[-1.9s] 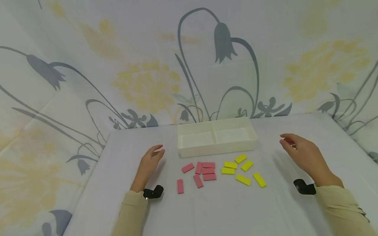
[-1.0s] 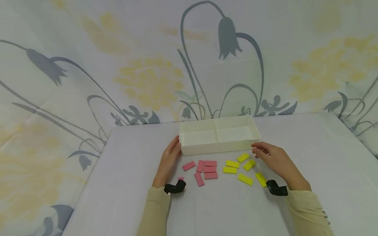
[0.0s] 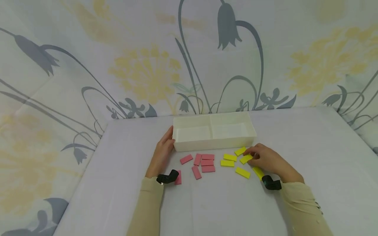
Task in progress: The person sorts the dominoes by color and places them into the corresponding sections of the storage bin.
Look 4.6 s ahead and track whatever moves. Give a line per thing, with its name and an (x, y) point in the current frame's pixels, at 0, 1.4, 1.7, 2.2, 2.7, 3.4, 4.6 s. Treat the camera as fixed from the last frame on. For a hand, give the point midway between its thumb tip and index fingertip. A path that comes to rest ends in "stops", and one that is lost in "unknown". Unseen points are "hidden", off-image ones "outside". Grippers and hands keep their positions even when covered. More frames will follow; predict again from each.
yellow domino: (246, 159) (249, 142) (249, 138) (249, 134) (244, 131) (243, 127) (234, 128)
right hand: (247, 158) (252, 140) (254, 134) (255, 131) (247, 131) (245, 131) (249, 131)

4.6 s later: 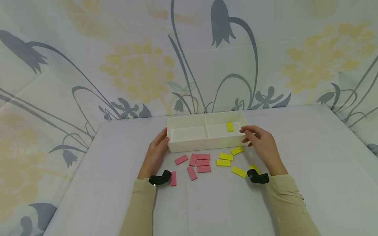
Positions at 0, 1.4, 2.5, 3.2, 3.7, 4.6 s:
right hand: (244, 129) (242, 147) (241, 152) (241, 155) (241, 154) (238, 145)

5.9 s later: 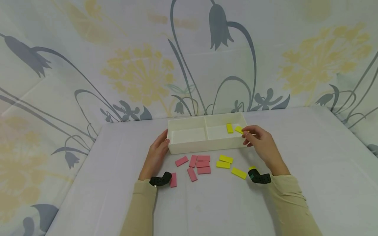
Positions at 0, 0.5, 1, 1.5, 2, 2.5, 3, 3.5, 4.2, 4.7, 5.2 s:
right hand: (244, 131) (242, 132) (242, 131) (242, 129) (240, 129) (241, 131) (242, 131) (237, 136) (229, 148) (226, 155) (225, 161)

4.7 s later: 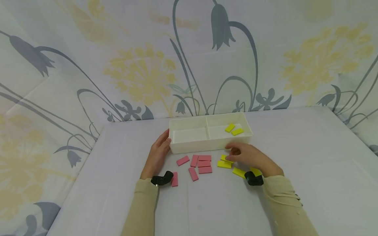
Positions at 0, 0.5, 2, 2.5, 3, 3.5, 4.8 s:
yellow domino: (226, 158) (226, 158) (225, 160) (225, 158) (225, 155) (225, 155) (225, 147)

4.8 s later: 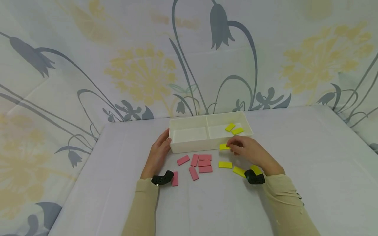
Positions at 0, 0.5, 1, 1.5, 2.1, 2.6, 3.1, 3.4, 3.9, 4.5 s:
yellow domino: (225, 147) (226, 143) (227, 142) (228, 139) (231, 136) (235, 129) (239, 127) (240, 128) stops
right hand: (229, 147) (231, 144) (232, 142) (234, 139) (237, 135) (242, 130) stops

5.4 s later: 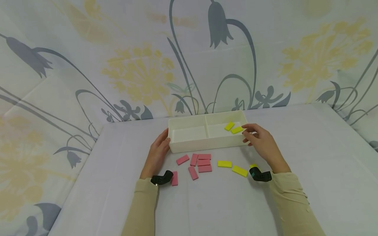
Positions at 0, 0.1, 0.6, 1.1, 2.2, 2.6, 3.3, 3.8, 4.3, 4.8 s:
right hand: (243, 129) (244, 129) (245, 129) (239, 134) (232, 144) (230, 150) (225, 155) (224, 157) (224, 162) (225, 164)

